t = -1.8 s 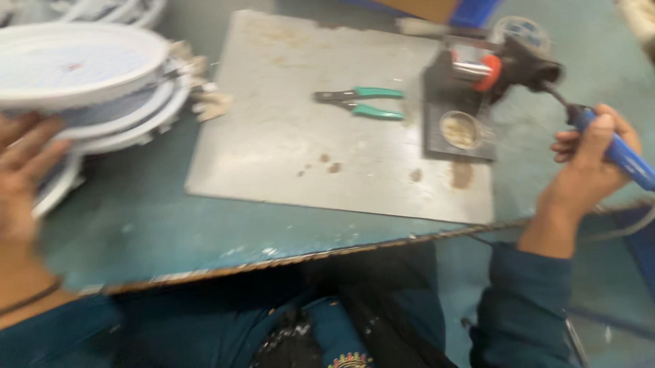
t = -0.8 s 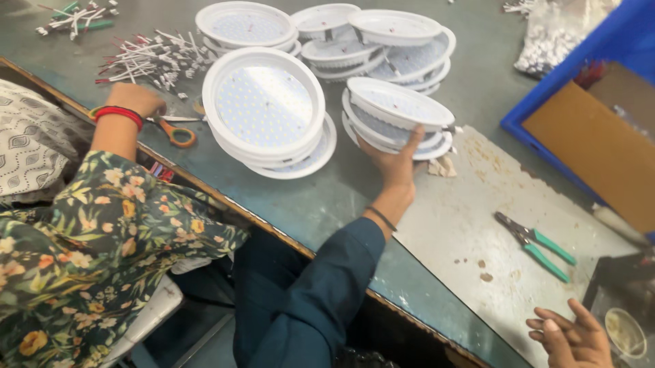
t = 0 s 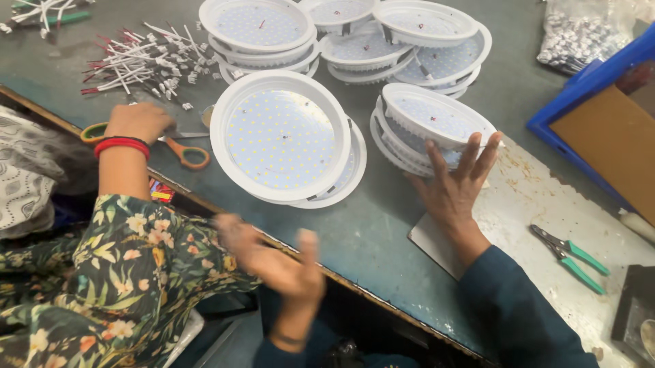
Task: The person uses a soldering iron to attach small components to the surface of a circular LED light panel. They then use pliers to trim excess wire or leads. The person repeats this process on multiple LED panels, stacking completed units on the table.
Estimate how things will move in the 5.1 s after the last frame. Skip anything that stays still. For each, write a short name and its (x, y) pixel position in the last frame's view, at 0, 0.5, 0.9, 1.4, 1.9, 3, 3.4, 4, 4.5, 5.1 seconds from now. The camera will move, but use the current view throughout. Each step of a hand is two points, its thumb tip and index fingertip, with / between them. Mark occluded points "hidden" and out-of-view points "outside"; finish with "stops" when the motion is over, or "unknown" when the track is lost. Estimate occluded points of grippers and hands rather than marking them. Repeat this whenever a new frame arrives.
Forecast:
tilted stack of round LED panels: (435, 128) (443, 111) (439, 74) (407, 33) (378, 3) (382, 18) stops
stack of round white LED panels: (283, 138) (288, 137) (295, 131) (306, 133) (304, 138) (291, 136) (281, 122) (402, 158) stops
round white LED panel: (257, 22) (257, 22) (257, 22) (257, 22) (257, 22) (429, 75) (578, 218) (644, 334) outside (638, 342)
short stack of round LED panels: (264, 61) (264, 61) (264, 61) (264, 61) (264, 61) (407, 121) (516, 258) outside hidden hidden
left hand: (308, 229)/(253, 220) (258, 181)/(233, 159) (268, 173)/(242, 154) (285, 175)/(252, 162) (286, 177)/(251, 169) (273, 177)/(237, 157) (267, 166)/(225, 149) (641, 305)/outside (547, 291)/(578, 272) (651, 342)/outside
right hand: (411, 174)/(431, 144) (426, 157)/(436, 133) (426, 120)/(439, 96) (413, 77)/(421, 42) (385, 45)/outside (459, 113)/(451, 112) (586, 268)/(589, 240) (653, 341)/(629, 291) outside outside

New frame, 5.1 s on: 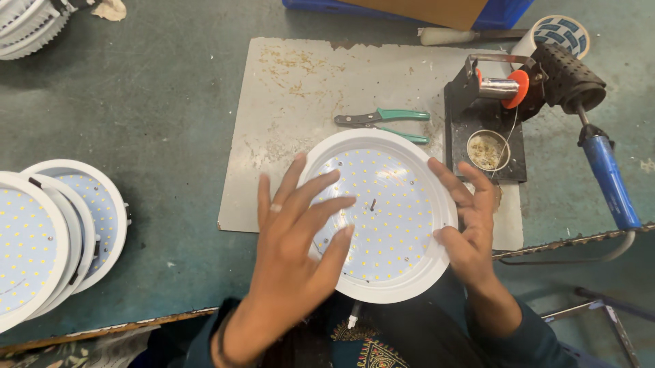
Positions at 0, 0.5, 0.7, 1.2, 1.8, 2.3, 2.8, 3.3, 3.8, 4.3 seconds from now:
green-handled pliers: (384, 120) (384, 120) (384, 120) (384, 120) (384, 120) (384, 120) (384, 120) (383, 116) (434, 69) (426, 205)
round white LED panel: (372, 213) (389, 210) (392, 208) (393, 206) (395, 207) (395, 206) (388, 204) (368, 213) (355, 217) (347, 217)
left hand: (344, 230)/(350, 206) (370, 212)/(379, 188) (376, 213)/(385, 183) (379, 216)/(386, 188) (380, 216)/(384, 196) (380, 217)/(383, 201) (376, 221)/(387, 207) (364, 214)/(368, 213) (365, 212)/(367, 211) (365, 206)/(364, 204)
right hand: (443, 235)/(464, 165) (457, 221)/(455, 153) (457, 218)/(448, 153) (458, 212)/(443, 153) (461, 211)/(444, 153) (463, 212)/(445, 153) (483, 144)/(497, 92) (402, 133)/(389, 99) (450, 84)/(432, 49) (471, 235)/(437, 160)

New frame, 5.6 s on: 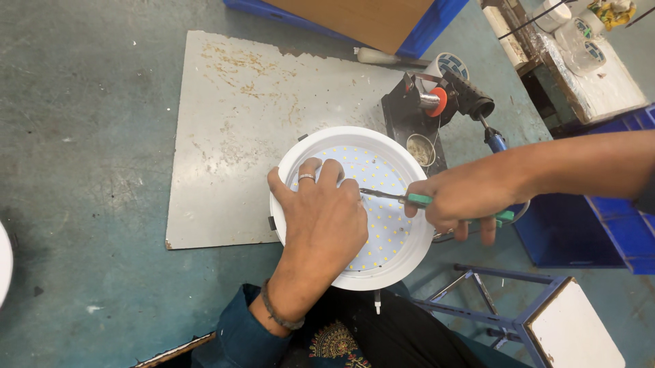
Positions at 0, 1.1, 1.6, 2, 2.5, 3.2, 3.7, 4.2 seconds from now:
green-handled pliers: (422, 201) (415, 215) (412, 217) (413, 218) (419, 223) (355, 105) (314, 109) (314, 109)
left hand: (351, 202)/(347, 198) (351, 202)/(346, 199) (352, 202)/(346, 200) (349, 203)/(345, 200) (350, 203)/(349, 202) (344, 206)/(342, 206) (333, 218)/(338, 184) (346, 221)/(345, 199)
right hand: (435, 230)/(411, 216) (431, 238)/(417, 204) (431, 240)/(413, 210) (436, 239)/(409, 223) (425, 247)/(404, 221) (360, 123)/(350, 113) (353, 115)/(348, 77) (400, 228)/(417, 163)

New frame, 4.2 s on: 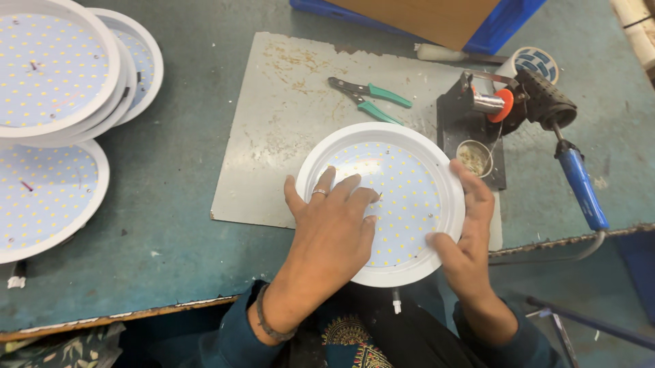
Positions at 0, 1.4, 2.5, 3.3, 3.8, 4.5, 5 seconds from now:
blue soldering iron: (578, 184) (578, 184) (578, 184) outside (607, 201) (605, 196) (613, 197)
left hand: (370, 221)/(373, 198) (378, 216)/(371, 212) (383, 213)/(380, 211) (378, 216)/(370, 218) stops
right hand: (433, 239)/(463, 170) (429, 251)/(457, 203) (568, 221)/(601, 200) outside/(649, 244) (574, 184)/(570, 187) (569, 179)/(565, 182) (577, 179)/(573, 181)

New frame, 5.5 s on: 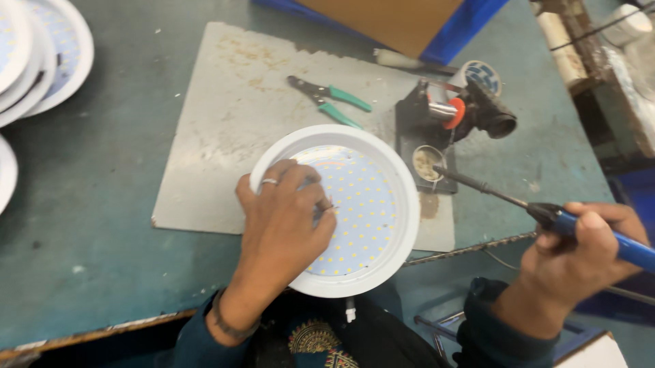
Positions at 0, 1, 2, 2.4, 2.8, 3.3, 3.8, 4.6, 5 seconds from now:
blue soldering iron: (578, 227) (491, 222) (493, 220) (492, 218) (499, 219) (502, 219) (491, 189) (511, 205) (562, 213)
right hand: (592, 218)/(572, 218) (463, 207)/(454, 210) (465, 205)/(457, 208) (463, 203)/(456, 203) (472, 203)/(462, 207) (473, 203)/(463, 207) (475, 177)/(462, 179) (492, 192)/(477, 196) (559, 206)/(542, 196)

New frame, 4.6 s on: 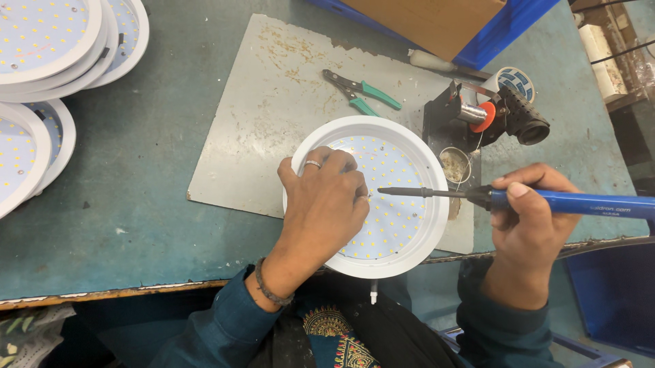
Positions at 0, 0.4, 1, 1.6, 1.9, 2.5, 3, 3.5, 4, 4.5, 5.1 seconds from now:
blue soldering iron: (537, 200) (590, 212) (452, 125) (457, 167) (474, 226) (460, 245) (459, 246) (462, 250) (491, 269) (558, 269) (557, 234)
round white LED panel: (368, 195) (365, 198) (365, 209) (367, 191) (381, 203) (372, 209) (372, 210) (377, 211) (382, 213) (377, 214) (377, 213)
left hand: (360, 198)/(359, 196) (357, 200)/(359, 193) (361, 290)/(335, 267) (338, 131)/(388, 104) (360, 197)/(367, 188) (367, 211)/(370, 209) (371, 209)/(368, 208) (371, 211)/(367, 211) (384, 212)/(381, 209) (381, 213)/(379, 207) (378, 214)/(378, 206)
right hand: (519, 187)/(502, 192) (587, 205)/(569, 195) (443, 136)/(445, 99) (425, 200)/(453, 137) (420, 246)/(477, 209) (406, 262)/(460, 236) (408, 263)/(460, 239) (409, 266)/(463, 241) (459, 266)/(493, 254) (551, 253)/(544, 242) (547, 218)/(535, 212)

